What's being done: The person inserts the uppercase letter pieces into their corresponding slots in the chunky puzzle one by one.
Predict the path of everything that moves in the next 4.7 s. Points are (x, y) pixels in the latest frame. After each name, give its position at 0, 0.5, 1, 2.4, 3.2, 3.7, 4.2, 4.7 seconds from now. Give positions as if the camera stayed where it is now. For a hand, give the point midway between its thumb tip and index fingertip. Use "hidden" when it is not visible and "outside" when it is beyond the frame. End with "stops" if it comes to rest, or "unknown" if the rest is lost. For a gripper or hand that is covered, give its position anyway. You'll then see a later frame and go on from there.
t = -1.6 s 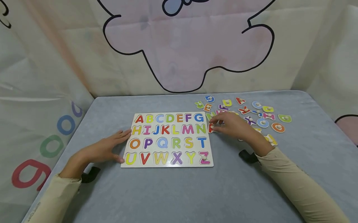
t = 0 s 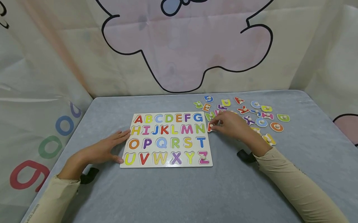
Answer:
red letter A puzzle piece: (210, 128) (211, 127) (209, 125) (153, 118) (137, 119) stops
right hand: (214, 128) (214, 127) (211, 124) (156, 118) (137, 116) (140, 119) (140, 119) (147, 119)

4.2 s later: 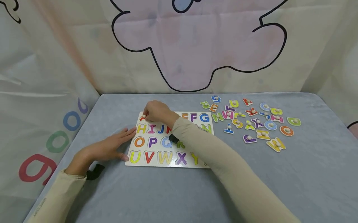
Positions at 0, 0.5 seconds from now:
right hand: (146, 118) (153, 118)

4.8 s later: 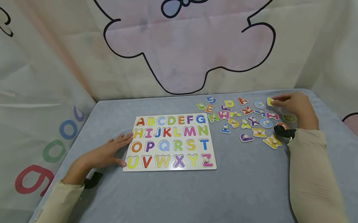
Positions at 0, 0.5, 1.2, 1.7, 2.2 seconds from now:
yellow letter B puzzle piece: (271, 102) (260, 95) (243, 95) (220, 98) hidden
right hand: (277, 101) (266, 94) (248, 95) (224, 98) unknown

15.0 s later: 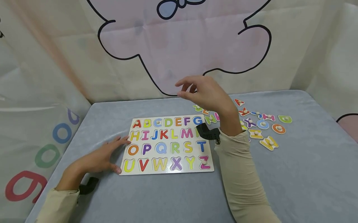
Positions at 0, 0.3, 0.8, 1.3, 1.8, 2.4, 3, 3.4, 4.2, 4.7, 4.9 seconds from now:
green letter D puzzle piece: (285, 119) (285, 119) (285, 119) (285, 119) (285, 119) (283, 119) (280, 117) (280, 117) (274, 111) (265, 105) (261, 105)
right hand: (179, 90) (180, 93) (206, 99) (266, 102) (292, 114) (288, 119) (287, 115) (286, 116) (280, 110) (271, 106) (266, 105)

